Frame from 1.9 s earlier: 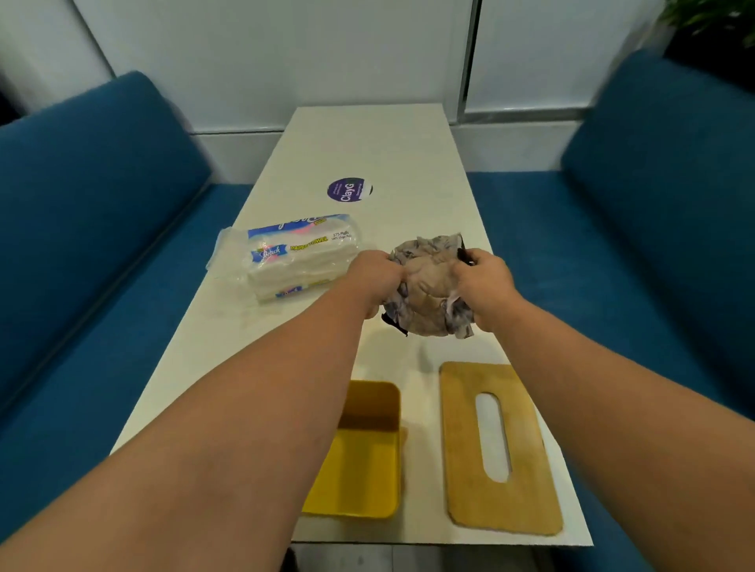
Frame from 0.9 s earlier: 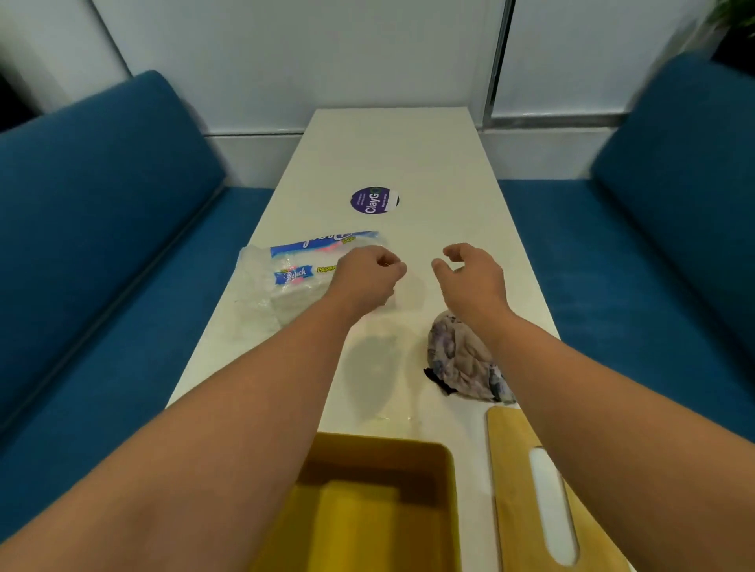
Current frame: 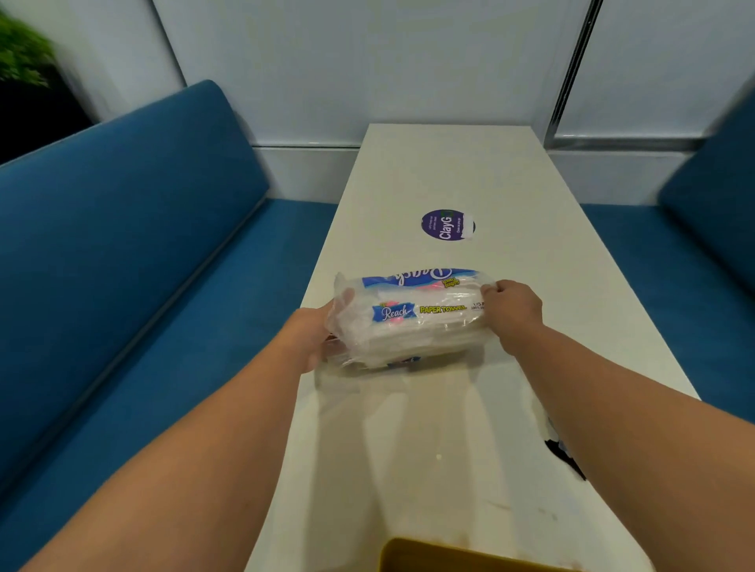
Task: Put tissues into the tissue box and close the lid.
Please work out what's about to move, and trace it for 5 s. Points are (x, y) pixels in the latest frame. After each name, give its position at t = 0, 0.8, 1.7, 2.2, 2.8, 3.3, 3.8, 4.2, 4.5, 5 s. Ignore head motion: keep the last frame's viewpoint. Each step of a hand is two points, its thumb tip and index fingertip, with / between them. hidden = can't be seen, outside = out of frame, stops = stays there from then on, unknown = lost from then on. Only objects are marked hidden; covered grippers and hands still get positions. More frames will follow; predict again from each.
clear plastic tissue wrapper: (410, 316) (417, 317) (416, 319) (412, 323) (422, 335) (426, 334) (447, 359) (470, 387) stops
stack of white tissues: (408, 322) (412, 323) (377, 332) (347, 342) (283, 342) (324, 248) (473, 401) outside outside outside
left hand: (359, 291)/(354, 322) (390, 291)/(381, 313) (344, 319)/(339, 321) (321, 331)/(320, 334) (237, 334)/(247, 331) (254, 229)/(273, 224) (381, 379)/(378, 362) (503, 517)/(462, 485) (521, 517)/(487, 461) outside/(481, 538)
right hand: (490, 285)/(483, 303) (495, 285)/(486, 302) (502, 290)/(490, 300) (411, 317)/(410, 293) (408, 359)/(410, 332) (448, 308)/(443, 331) (661, 322)/(523, 346) (702, 500)/(620, 465) (720, 542)/(659, 495) outside/(675, 556)

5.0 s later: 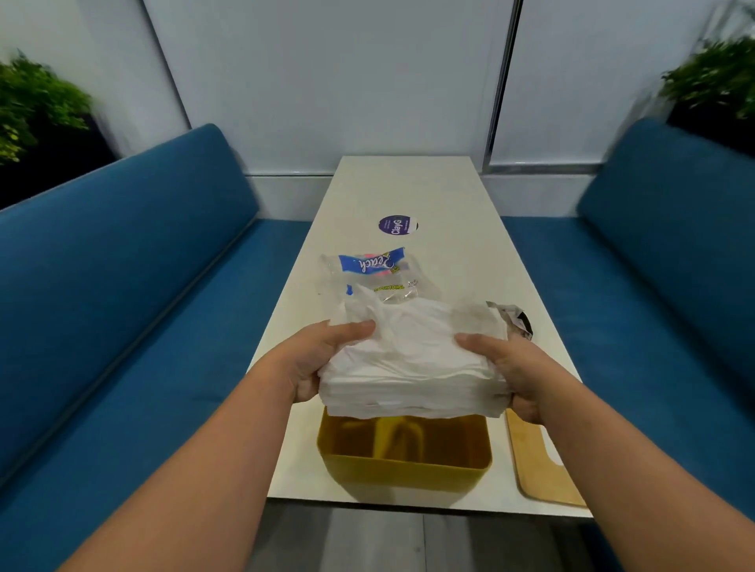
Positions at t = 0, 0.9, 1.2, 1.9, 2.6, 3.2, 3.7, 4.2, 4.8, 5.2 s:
stack of white tissues: (413, 359) (400, 409) (402, 414) (388, 413) (392, 417) (400, 415) (399, 414) (401, 411) (400, 399) (401, 413)
left hand: (378, 329)/(376, 329) (388, 394)/(365, 385) (383, 407)/(372, 403) (347, 368)/(346, 355) (368, 385)/(378, 365) (374, 405)/(372, 372) (354, 351)/(368, 347) (356, 343)/(360, 336) (362, 362)/(362, 331) (341, 365)/(352, 355)
right hand: (451, 339)/(461, 329) (428, 393)/(459, 385) (427, 413)/(442, 402) (419, 375)/(426, 350) (411, 422)/(412, 389) (429, 377)/(433, 385) (436, 358)/(432, 355) (447, 338)/(438, 326) (444, 354)/(437, 343) (478, 373)/(449, 377)

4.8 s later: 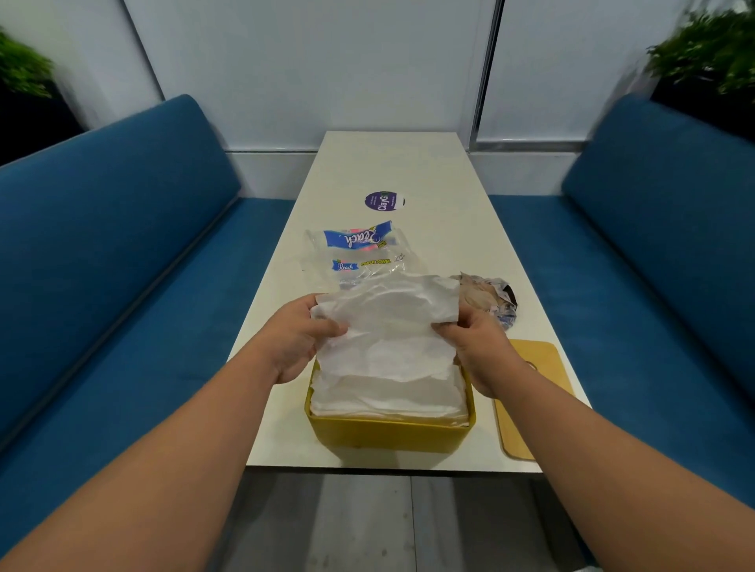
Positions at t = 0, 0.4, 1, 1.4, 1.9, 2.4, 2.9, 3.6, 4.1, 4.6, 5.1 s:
stack of white tissues: (388, 360) (389, 374) (389, 383) (376, 385) (383, 385) (382, 386) (393, 374) stops
slotted wooden lid: (533, 389) (533, 389) (533, 389) (533, 389) (533, 389) (533, 389) (533, 389) (541, 400) (551, 359) (428, 343) (392, 379)
left hand: (350, 332)/(350, 302) (328, 336)/(340, 326) (331, 363)/(352, 352) (338, 376)/(350, 379) (373, 387)/(355, 397) (356, 382)/(356, 389) (485, 313)/(480, 316) (527, 385)/(499, 363) (553, 328)/(532, 286) (432, 326)/(448, 271) (392, 357)/(403, 314)
right hand: (431, 323)/(424, 311) (465, 341)/(436, 345) (437, 352)/(428, 362) (396, 386)/(392, 381) (386, 397)/(385, 380) (393, 395)/(385, 378) (510, 313)/(505, 305) (550, 376)/(557, 357) (548, 321)/(546, 262) (437, 326)/(440, 290) (403, 360)/(410, 326)

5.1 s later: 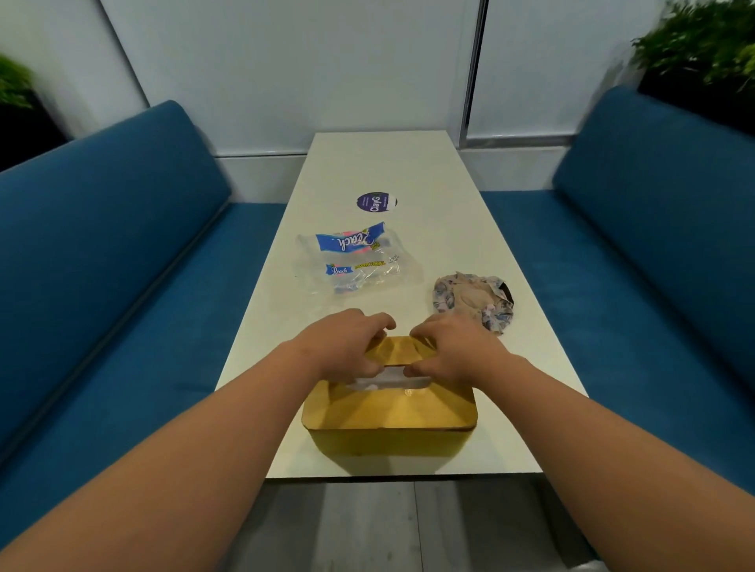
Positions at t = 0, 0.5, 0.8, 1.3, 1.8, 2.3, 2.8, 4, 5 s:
left hand: (390, 362)/(400, 318) (391, 356)/(398, 318) (394, 358)/(400, 319) (388, 361)/(395, 326) (386, 363)/(396, 327) (370, 376)/(375, 375) (376, 385)/(375, 382) (375, 343)/(382, 338) (380, 319)/(376, 304)
right hand: (401, 365)/(407, 329) (399, 372)/(404, 325) (400, 385)/(389, 312) (397, 371)/(381, 328) (405, 380)/(381, 319) (402, 372)/(377, 321) (401, 373)/(377, 324) (393, 350)/(390, 347) (389, 318)/(394, 303)

